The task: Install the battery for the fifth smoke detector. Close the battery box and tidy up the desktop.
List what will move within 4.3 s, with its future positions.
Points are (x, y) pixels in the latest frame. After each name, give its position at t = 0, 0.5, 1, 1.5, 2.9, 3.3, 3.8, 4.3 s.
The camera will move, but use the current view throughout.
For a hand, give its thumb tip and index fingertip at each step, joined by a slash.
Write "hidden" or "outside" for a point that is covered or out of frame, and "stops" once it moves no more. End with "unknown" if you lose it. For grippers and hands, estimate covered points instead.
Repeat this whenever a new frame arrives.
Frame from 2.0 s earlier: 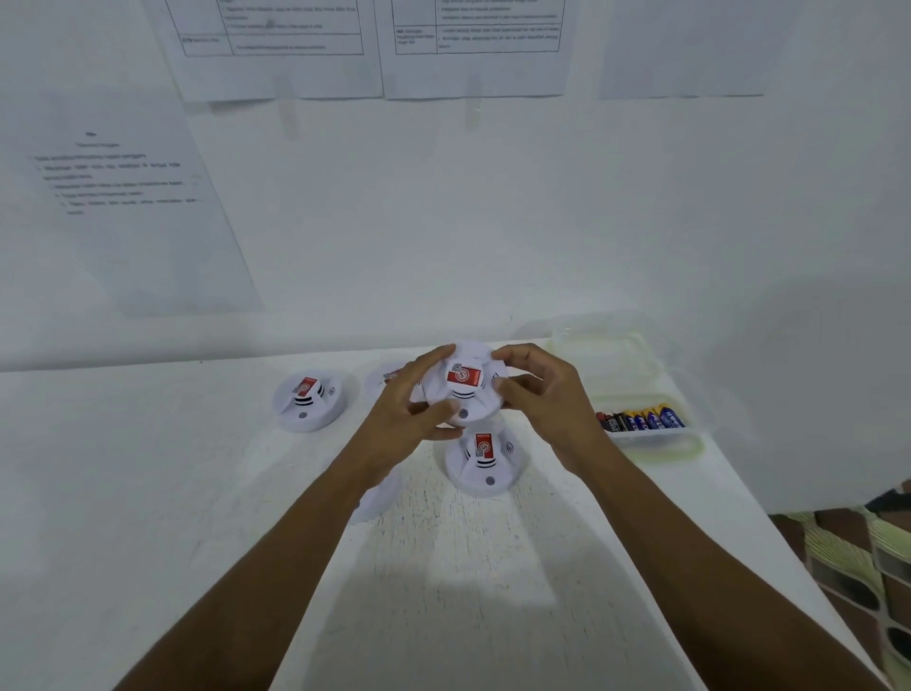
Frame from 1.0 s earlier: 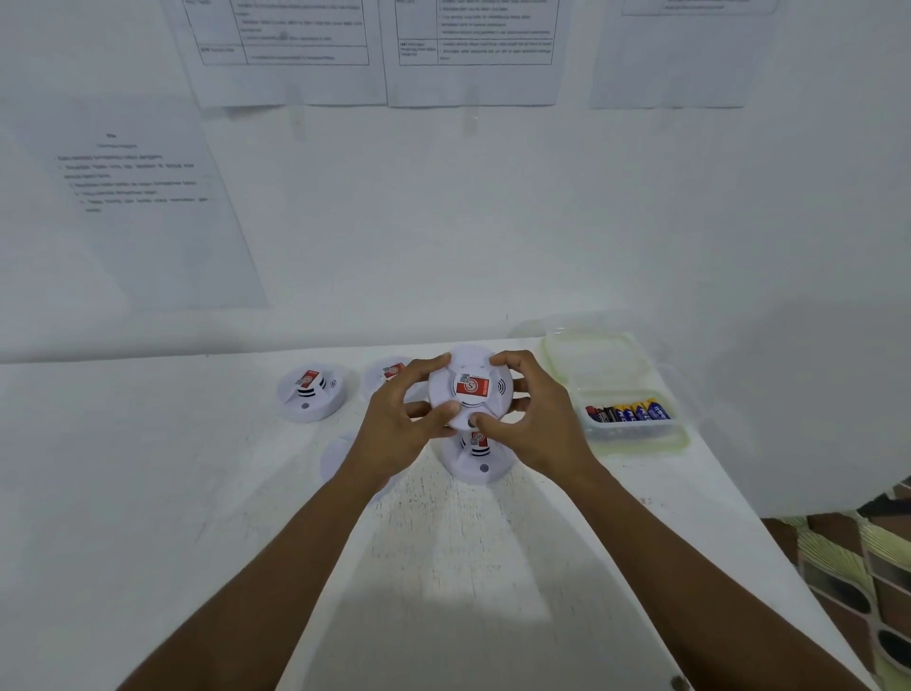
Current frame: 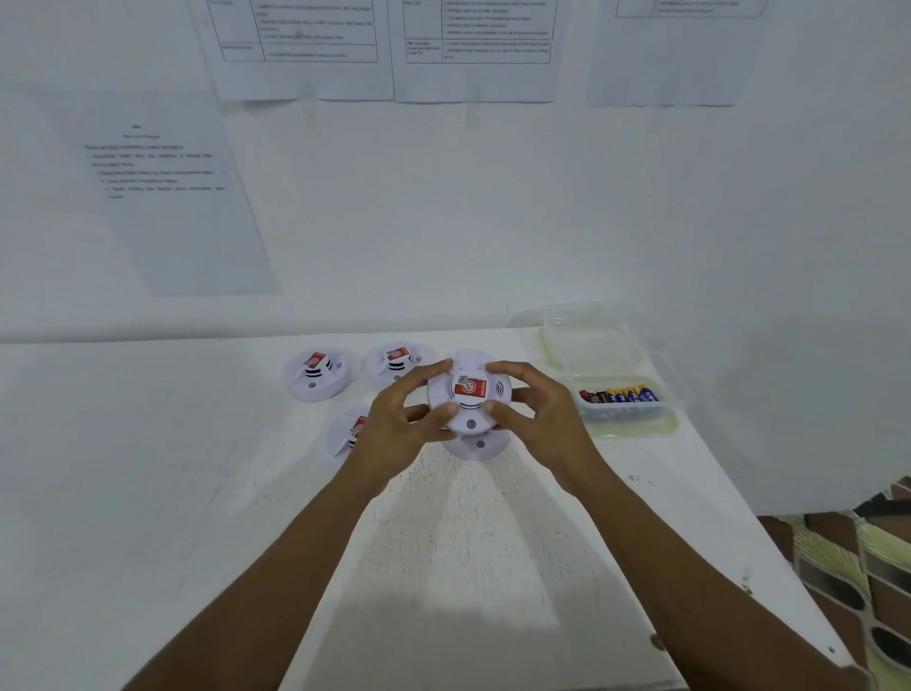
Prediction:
white round smoke detector: (470, 393) (471, 396) (472, 394) (475, 392) (473, 352) (477, 342) (480, 352) (483, 352)
left hand: (456, 402)/(451, 364) (452, 401)/(450, 367) (455, 399)/(455, 365) (459, 398)/(458, 366) (463, 367)/(458, 332) (471, 350)/(462, 326) (470, 357)/(466, 337) (493, 340)/(474, 305)
right hand: (483, 398)/(487, 367) (485, 400)/(486, 371) (486, 397)/(489, 369) (490, 397)/(492, 369) (481, 366)/(488, 334) (486, 352)/(486, 326) (485, 355)/(487, 339) (545, 322)/(537, 305)

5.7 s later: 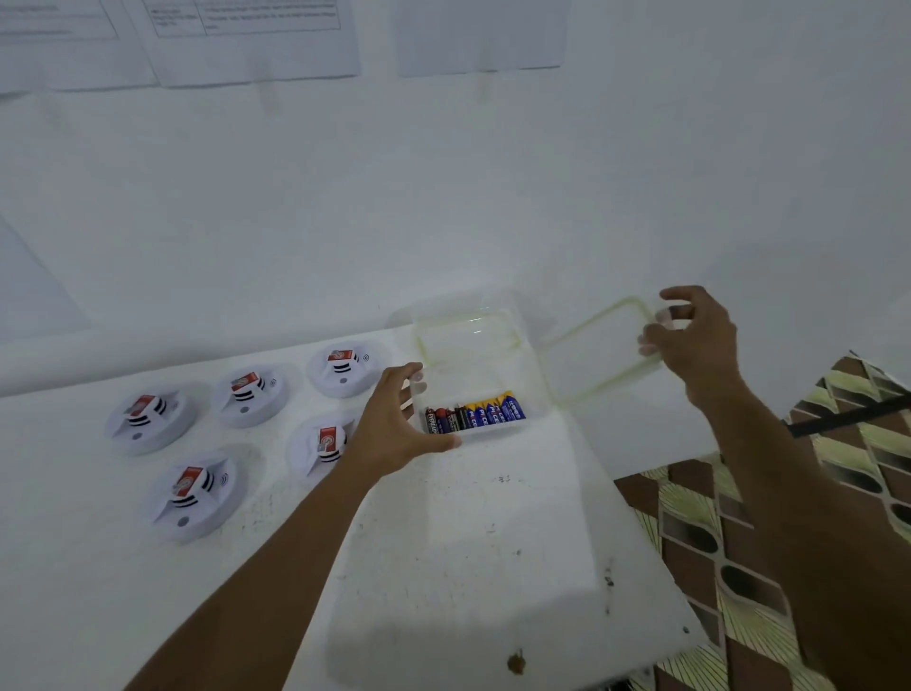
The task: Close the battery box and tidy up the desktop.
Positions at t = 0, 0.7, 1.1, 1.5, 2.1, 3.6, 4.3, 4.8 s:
large green-rimmed clear lid: (601, 352) (471, 349) (479, 378) (482, 391) stops
small green-rimmed clear lid: (468, 341) (468, 341) (468, 341) (468, 341) (468, 341) (468, 341) (518, 305) (535, 215)
small empty clear box: (467, 329) (467, 329) (467, 329) (467, 329) (467, 329) (467, 329) (445, 319) (458, 331)
left hand: (462, 439)/(422, 368) (392, 373)/(390, 347) (394, 373)/(402, 358) (426, 400)/(413, 373) (471, 426)/(441, 366) (452, 333)/(415, 290) (434, 338)/(393, 293) (447, 324)/(401, 275)
right hand: (649, 331)/(661, 301) (546, 337)/(555, 310) (575, 354)/(559, 329) (544, 375)/(548, 359) (513, 414)/(509, 356) (539, 309)/(538, 306) (571, 295)/(578, 273) (611, 196)/(621, 162)

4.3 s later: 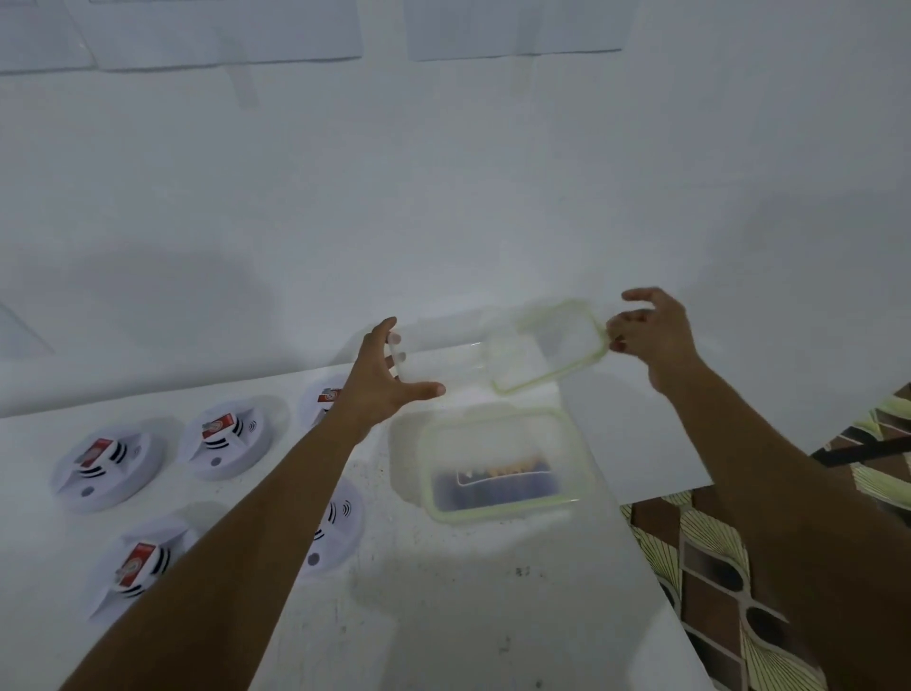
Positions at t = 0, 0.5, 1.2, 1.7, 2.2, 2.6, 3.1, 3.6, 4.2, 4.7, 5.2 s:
small green-rimmed clear lid: (547, 346) (584, 256) (471, 329) (473, 357) stops
small empty clear box: (458, 356) (472, 369) stops
left hand: (444, 384)/(397, 322) (460, 371)/(407, 305) (384, 334)/(381, 303) (426, 376)/(403, 345) (452, 381)/(425, 341) (463, 390)/(430, 333) (456, 344)/(431, 333) (453, 340)/(432, 330) (465, 486)/(451, 452) (460, 462)/(451, 430) (366, 517)/(353, 464)
right hand: (611, 333)/(621, 305) (686, 230)/(704, 185) (561, 301)/(561, 284) (531, 352)/(534, 331) (508, 366)/(514, 321) (497, 389)/(498, 324) (481, 336)/(486, 315) (487, 321)/(492, 316) (543, 462)/(539, 438) (553, 450)/(547, 419) (489, 491)/(479, 476)

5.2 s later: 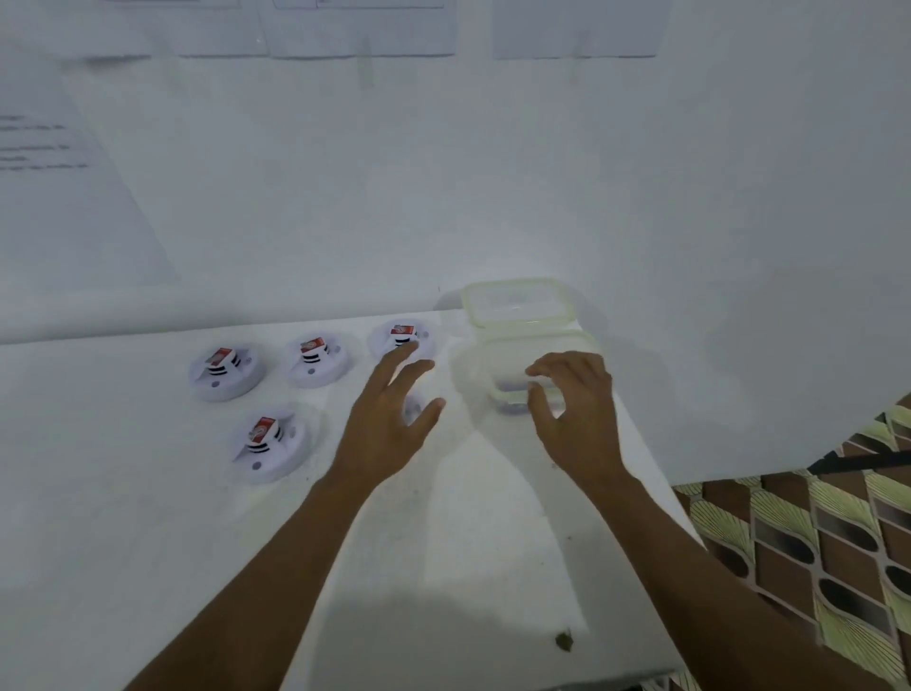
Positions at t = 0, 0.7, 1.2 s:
white round smoke detector: (399, 417) (358, 423) (358, 427)
white round smoke detector: (269, 442) (249, 441) (248, 443)
left hand: (443, 398)/(431, 364) (265, 471)/(238, 409) (264, 474)/(228, 413)
right hand: (538, 386)/(531, 374) (335, 455)/(369, 404) (335, 457)/(372, 402)

